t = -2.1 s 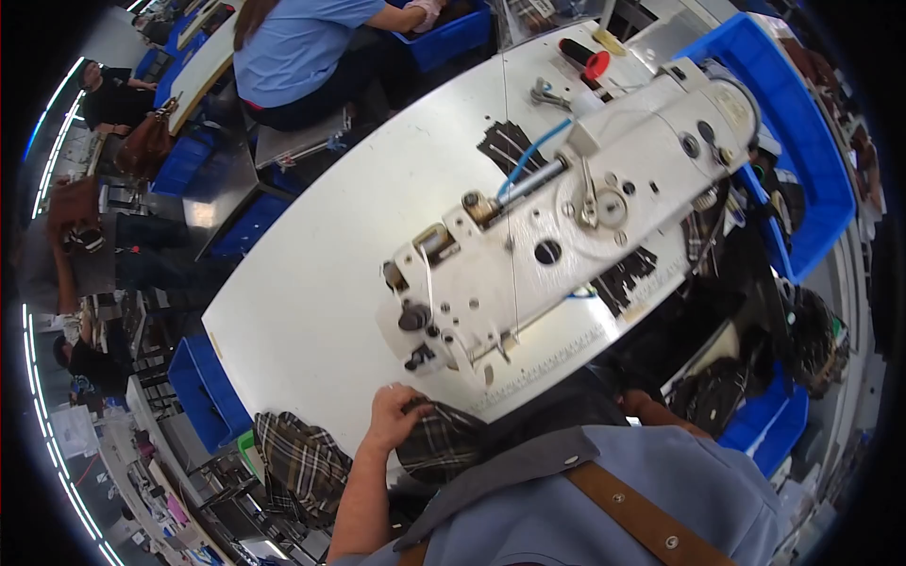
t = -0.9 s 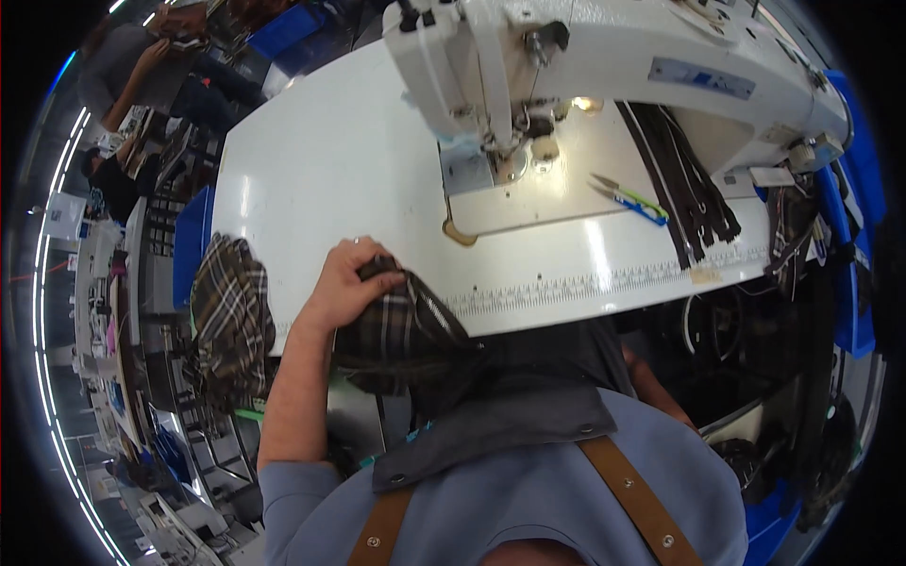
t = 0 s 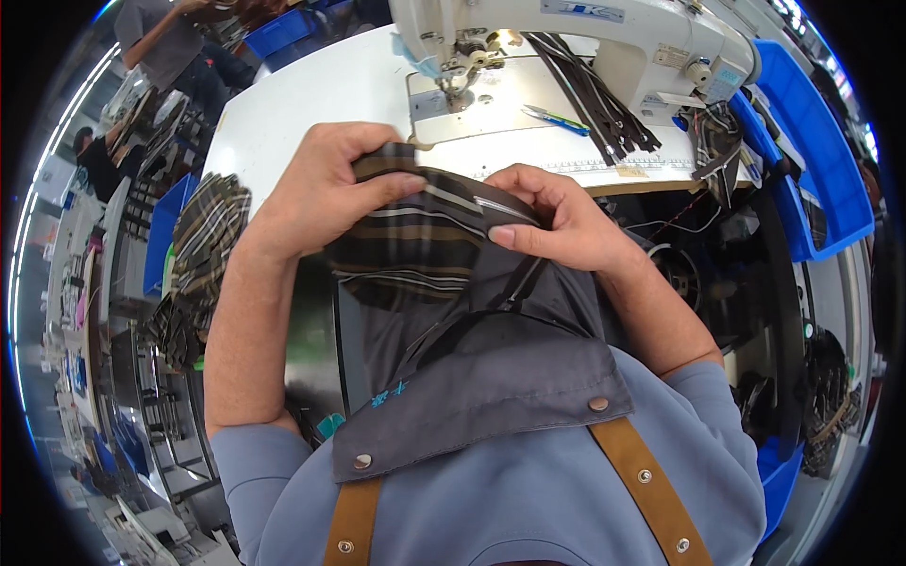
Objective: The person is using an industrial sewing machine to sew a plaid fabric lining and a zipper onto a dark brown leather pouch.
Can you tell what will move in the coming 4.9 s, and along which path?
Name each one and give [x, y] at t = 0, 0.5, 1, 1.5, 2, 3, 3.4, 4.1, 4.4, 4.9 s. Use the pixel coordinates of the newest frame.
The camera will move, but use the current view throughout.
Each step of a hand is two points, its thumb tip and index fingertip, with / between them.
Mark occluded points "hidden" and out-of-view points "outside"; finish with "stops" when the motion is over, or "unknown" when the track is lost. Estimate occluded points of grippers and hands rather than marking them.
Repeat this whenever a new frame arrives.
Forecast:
plaid fabric lining piece: [403, 233] [441, 203] [446, 178] [447, 178] [450, 169] [454, 165] [455, 168] [454, 159] stops
dark brown metal-toothed zipper: [521, 241] [539, 121] [550, 107] [554, 110] [551, 108] stops
left hand: [418, 189]/[397, 176] [452, 129]/[443, 128] [458, 129]/[448, 130] [457, 125]/[451, 123] [449, 116]/[440, 105] [454, 126]/[448, 122] [454, 129]/[445, 125] [461, 123]/[453, 112] [453, 117]/[443, 111] [454, 119]/[447, 109]
right hand: [502, 233]/[480, 195] [598, 119]/[599, 101] [460, 112]/[470, 107] [468, 122]/[472, 124] [473, 117]/[472, 118] [472, 115]/[472, 114] [470, 114]/[471, 116] [470, 111]/[472, 119] [471, 102]/[471, 105] [469, 109]/[468, 106]

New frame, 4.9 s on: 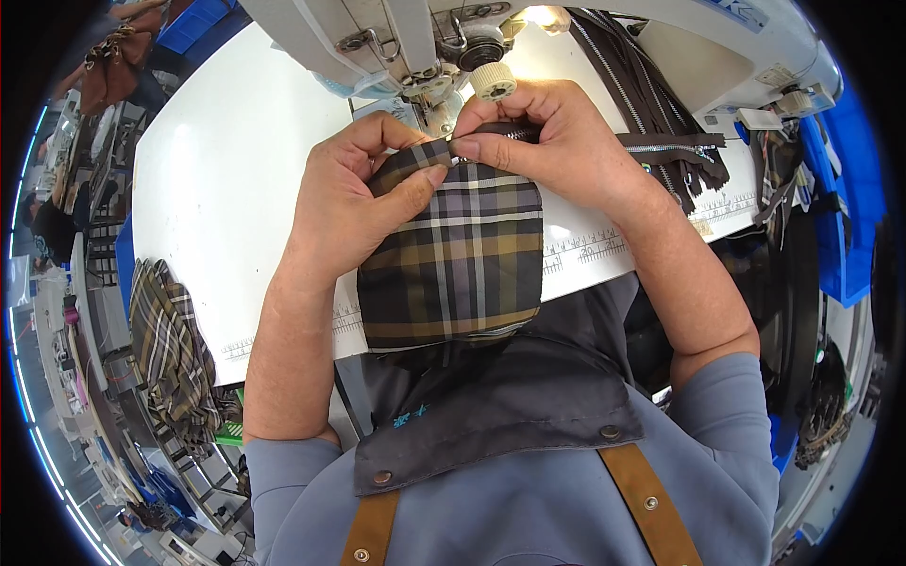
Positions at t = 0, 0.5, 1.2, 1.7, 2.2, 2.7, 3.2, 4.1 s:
left hand: [439, 171]/[424, 151] [438, 169]/[416, 152] [439, 169]/[430, 137] [439, 169]/[426, 141] [439, 165]/[428, 137] [438, 159]/[424, 128] [431, 155]/[418, 127] [428, 149]/[414, 124]

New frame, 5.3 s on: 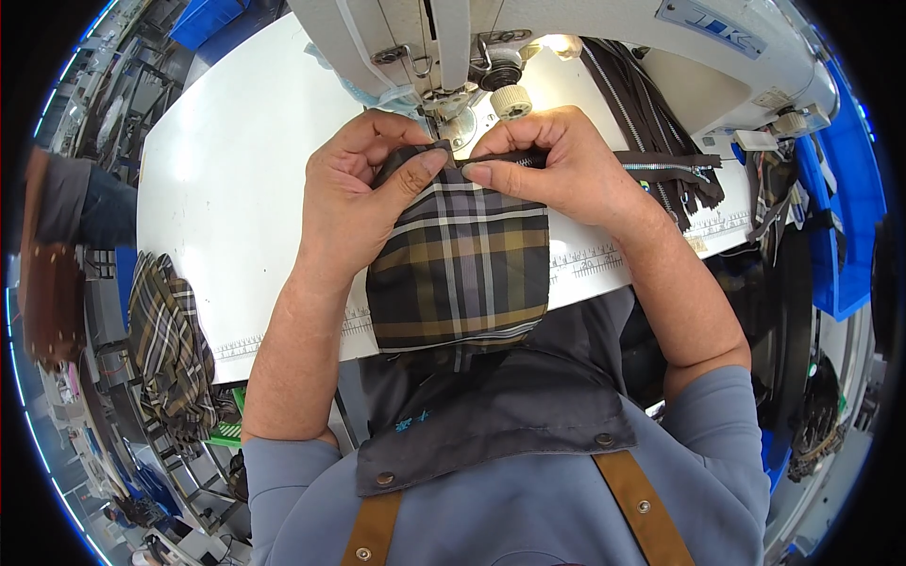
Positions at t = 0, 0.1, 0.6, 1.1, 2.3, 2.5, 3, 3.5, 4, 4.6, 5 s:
left hand: [440, 158]/[427, 136] [440, 159]/[427, 135] [452, 189]/[440, 167] [455, 184]/[442, 183] [454, 198]/[443, 185] [454, 198]/[442, 185] [456, 185]/[444, 186] unknown

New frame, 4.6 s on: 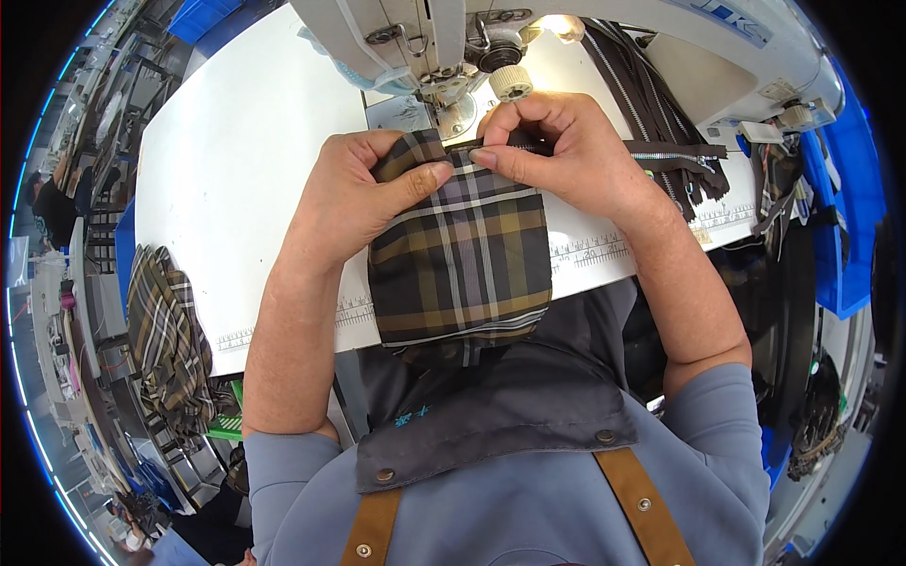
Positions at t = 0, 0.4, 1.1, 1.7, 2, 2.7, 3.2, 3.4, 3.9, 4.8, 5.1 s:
plaid fabric lining piece: [460, 249] [461, 248] [460, 248] [459, 249] [459, 249] [459, 249] [458, 251] [458, 251] [451, 252] [424, 453] [335, 557]
dark brown metal-toothed zipper: [624, 150] [625, 151] [626, 152] [628, 151] [629, 151] [629, 152] [626, 152] [626, 151] [624, 152] [600, 432] [511, 565]
left hand: [447, 170]/[436, 172] [448, 167]/[437, 169] [446, 168]/[434, 170] [446, 165]/[435, 170] [444, 165]/[432, 170] [444, 164]/[433, 170] [448, 170]/[435, 172] [450, 173]/[437, 169] [447, 170]/[432, 169] [419, 426]/[401, 399] [354, 556]/[314, 523]
right hand: [482, 163]/[494, 157] [482, 160]/[496, 155] [483, 161]/[496, 154] [484, 162]/[496, 153] [485, 163]/[496, 155] [481, 162]/[494, 156] [478, 164]/[475, 144] [479, 166]/[475, 148] [477, 161]/[475, 153] [505, 433]/[518, 403] [481, 531]/[438, 556]

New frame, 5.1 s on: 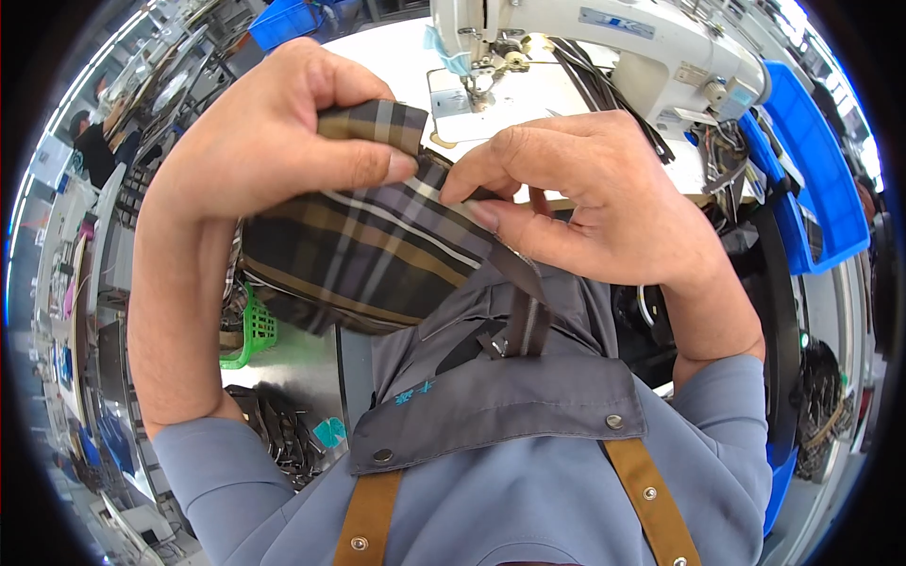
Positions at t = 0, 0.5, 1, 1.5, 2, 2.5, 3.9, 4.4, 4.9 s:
plaid fabric lining piece: [361, 238] [391, 176] [406, 167] [378, 135] [374, 109] [379, 104] [388, 103] [388, 103] hidden
dark brown metal-toothed zipper: [524, 290] [470, 196] [473, 193] [474, 186] [475, 180] [476, 172] [480, 172] [480, 172] hidden
left hand: [401, 184]/[381, 165] [450, 141]/[443, 137] [449, 133]/[444, 108] [453, 147]/[458, 132] [459, 110]/[458, 102] [460, 116]/[464, 103] [458, 131]/[474, 109] [458, 130]/[474, 109] unknown
right hand: [496, 215]/[466, 195] [488, 165]/[480, 157] [486, 155]/[477, 147] [487, 152]/[482, 145] [491, 121]/[482, 113] [493, 127]/[491, 119] [791, 89]/[783, 94] [789, 92]/[782, 97] unknown

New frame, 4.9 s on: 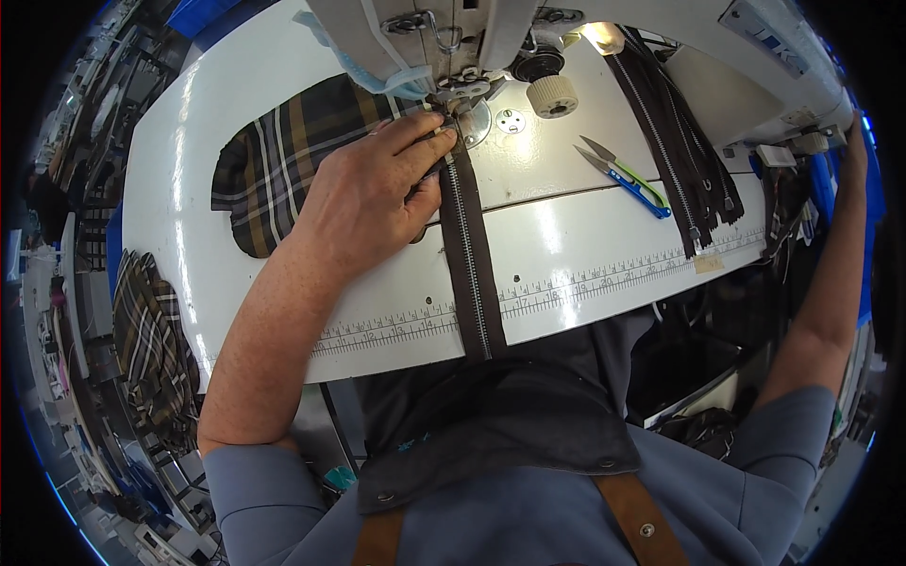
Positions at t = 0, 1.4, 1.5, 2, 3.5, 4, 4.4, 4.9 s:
plaid fabric lining piece: hidden [294, 151] [294, 149] [296, 150] [276, 165] [281, 165] [270, 165] [291, 182]
dark brown metal-toothed zipper: hidden [467, 250] [467, 248] [463, 250] [443, 255] [434, 250] stops

